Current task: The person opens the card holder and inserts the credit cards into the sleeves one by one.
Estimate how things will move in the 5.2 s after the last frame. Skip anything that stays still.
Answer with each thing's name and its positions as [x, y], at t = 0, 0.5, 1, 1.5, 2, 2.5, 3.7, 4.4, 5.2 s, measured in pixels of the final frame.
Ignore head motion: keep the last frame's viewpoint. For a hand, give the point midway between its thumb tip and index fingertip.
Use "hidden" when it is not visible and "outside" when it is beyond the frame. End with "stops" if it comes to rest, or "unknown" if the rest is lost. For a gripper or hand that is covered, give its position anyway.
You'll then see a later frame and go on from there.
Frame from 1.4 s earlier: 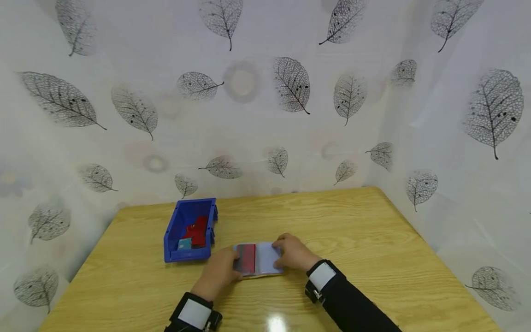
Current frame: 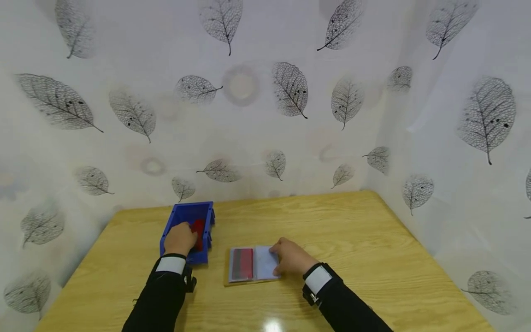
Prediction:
red credit card: hidden hidden hidden hidden [193, 225] [218, 214] [251, 260] [264, 260] [267, 262]
left hand: [192, 236] [194, 238] [193, 235] [194, 235] [187, 225] [209, 217] [244, 265] [256, 265] [258, 269]

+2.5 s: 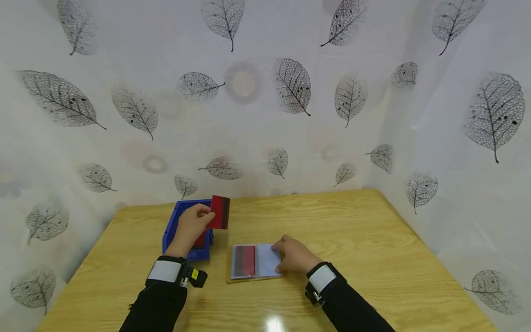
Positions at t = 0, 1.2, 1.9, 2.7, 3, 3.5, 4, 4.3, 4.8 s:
card holder with clear sleeves: [256, 261] [258, 261] [258, 261] [257, 262] [257, 260] [256, 260] [268, 258] [278, 255] [278, 255]
red credit card: [220, 212] [254, 258] [266, 258] [269, 260] [271, 258] [271, 258] [271, 258] [286, 254] [280, 249]
left hand: [212, 214] [246, 263] [258, 262] [260, 267] [252, 257] [239, 266] [251, 266] [261, 265] [261, 264]
right hand: [273, 261] [275, 259] [275, 259] [275, 260] [275, 257] [274, 256] [283, 255] [290, 246] [280, 232]

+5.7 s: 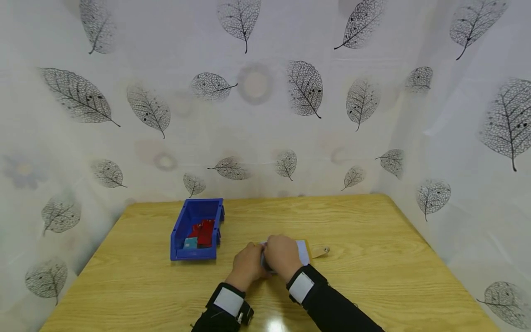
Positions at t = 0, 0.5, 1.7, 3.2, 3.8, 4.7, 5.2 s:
red credit card: hidden hidden hidden [201, 221] [264, 218] [291, 254] [292, 255]
left hand: [267, 266] [263, 267] [240, 232] [196, 224] [258, 224] [268, 264] [266, 266]
right hand: [270, 250] [268, 258] [293, 257] [292, 258] [274, 227] [294, 248] [296, 252]

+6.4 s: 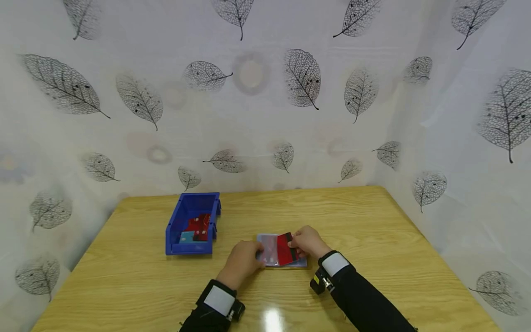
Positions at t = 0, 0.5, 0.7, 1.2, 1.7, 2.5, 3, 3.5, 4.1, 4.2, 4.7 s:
red credit card: [286, 249] [283, 247] [280, 247] [272, 249] [268, 250] stops
left hand: [263, 259] [263, 262] [263, 261] [262, 261] [264, 259] [258, 260] [246, 246] [204, 221] [202, 232] stops
right hand: [292, 246] [284, 242] [284, 244] [279, 247] [272, 256] [291, 247] [293, 250] stops

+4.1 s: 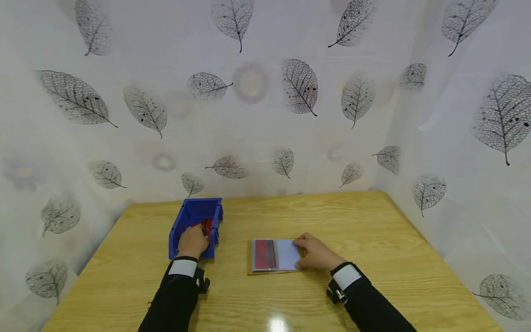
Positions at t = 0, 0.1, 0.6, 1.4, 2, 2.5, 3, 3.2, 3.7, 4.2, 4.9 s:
red credit card: hidden hidden hidden [205, 226] [213, 201] [256, 220] [269, 245] [270, 249] [271, 252] [275, 254] [284, 254]
left hand: [204, 236] [204, 236] [202, 234] [198, 229] [207, 199] [251, 221] [263, 246] [264, 251] [265, 252] [269, 252] [279, 252]

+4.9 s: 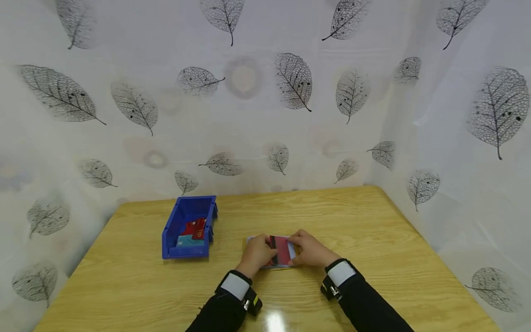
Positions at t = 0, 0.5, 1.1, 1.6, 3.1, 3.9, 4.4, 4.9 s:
red credit card: [280, 251] [284, 252] [283, 249] [283, 249] [281, 250] [261, 245] [256, 248] [254, 247]
left hand: [275, 249] [279, 257] [253, 248] [245, 250] [244, 255] [245, 255] [245, 255] [205, 203]
right hand: [288, 252] [288, 252] [287, 251] [282, 243] [282, 244] [261, 231] [251, 250] [255, 250]

